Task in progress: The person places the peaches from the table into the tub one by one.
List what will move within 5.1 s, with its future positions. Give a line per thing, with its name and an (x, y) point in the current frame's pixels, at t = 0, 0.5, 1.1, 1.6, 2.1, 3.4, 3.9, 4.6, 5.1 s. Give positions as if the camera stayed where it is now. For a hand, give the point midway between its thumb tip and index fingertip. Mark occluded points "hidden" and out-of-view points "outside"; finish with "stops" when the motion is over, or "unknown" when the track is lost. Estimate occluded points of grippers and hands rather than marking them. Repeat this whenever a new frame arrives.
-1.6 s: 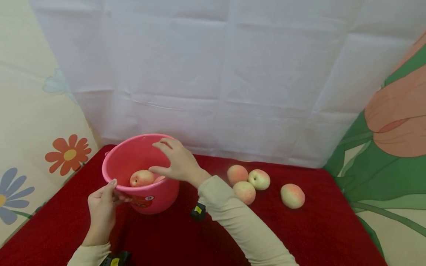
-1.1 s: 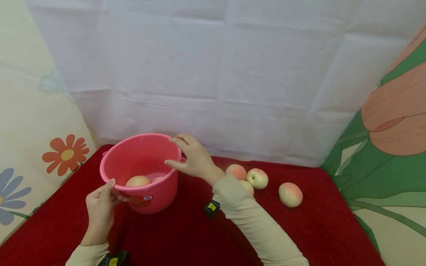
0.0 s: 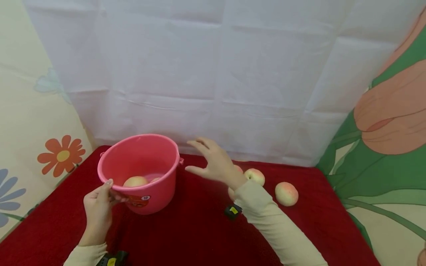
right hand: (187, 156) (200, 162) (214, 168) (222, 173) (230, 178) (253, 184) (264, 187) (274, 189) (276, 191)

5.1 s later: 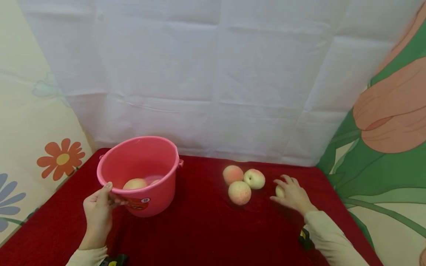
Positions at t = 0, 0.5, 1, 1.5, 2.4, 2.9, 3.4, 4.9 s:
pale yellow-pink peach: (284, 192) (283, 191) (284, 189) (288, 188) (289, 179) (291, 175) (292, 172) (278, 166)
right hand: (276, 192) (278, 192) (280, 189) (283, 188) (284, 178) (286, 174) (287, 172) (273, 165)

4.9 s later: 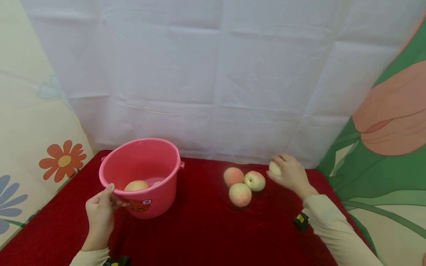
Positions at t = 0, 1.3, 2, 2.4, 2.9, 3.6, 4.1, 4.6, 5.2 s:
pale yellow-pink peach: (278, 168) (268, 166) (261, 164) (258, 163) (252, 160) (244, 160) (239, 159) (233, 157) (223, 155)
right hand: (274, 167) (262, 166) (255, 164) (251, 163) (245, 161) (238, 159) (232, 159) (225, 157) (216, 155)

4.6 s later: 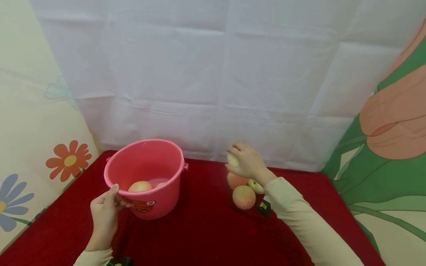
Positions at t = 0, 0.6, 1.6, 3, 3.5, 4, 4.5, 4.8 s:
pale yellow-pink peach: (236, 159) (225, 156) (208, 150) (165, 154) (154, 159) (151, 170) (157, 174) (157, 174)
right hand: (228, 159) (218, 157) (200, 150) (155, 155) (143, 161) (142, 163) (150, 160) (160, 161)

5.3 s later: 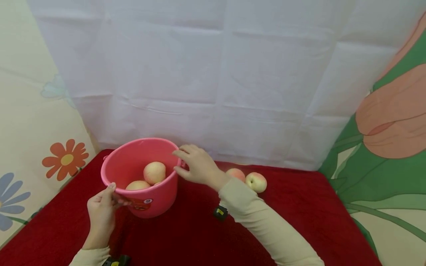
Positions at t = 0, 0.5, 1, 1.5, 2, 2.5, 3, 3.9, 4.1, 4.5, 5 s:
right hand: (174, 162) (187, 165) (203, 172) (214, 180) (223, 188) (230, 196) (232, 198) (235, 202) (235, 203) (236, 202) (237, 199)

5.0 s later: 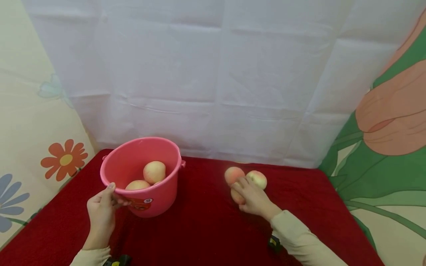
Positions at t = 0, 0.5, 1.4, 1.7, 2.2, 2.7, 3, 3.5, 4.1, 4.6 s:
pale yellow-pink peach: (241, 194) (242, 189) (240, 179) (238, 174) (236, 164) (235, 157) (234, 152) (232, 147) (220, 145) (207, 142)
right hand: (238, 197) (239, 193) (236, 182) (234, 179) (232, 171) (232, 161) (232, 157) (229, 152) (217, 150) (203, 147)

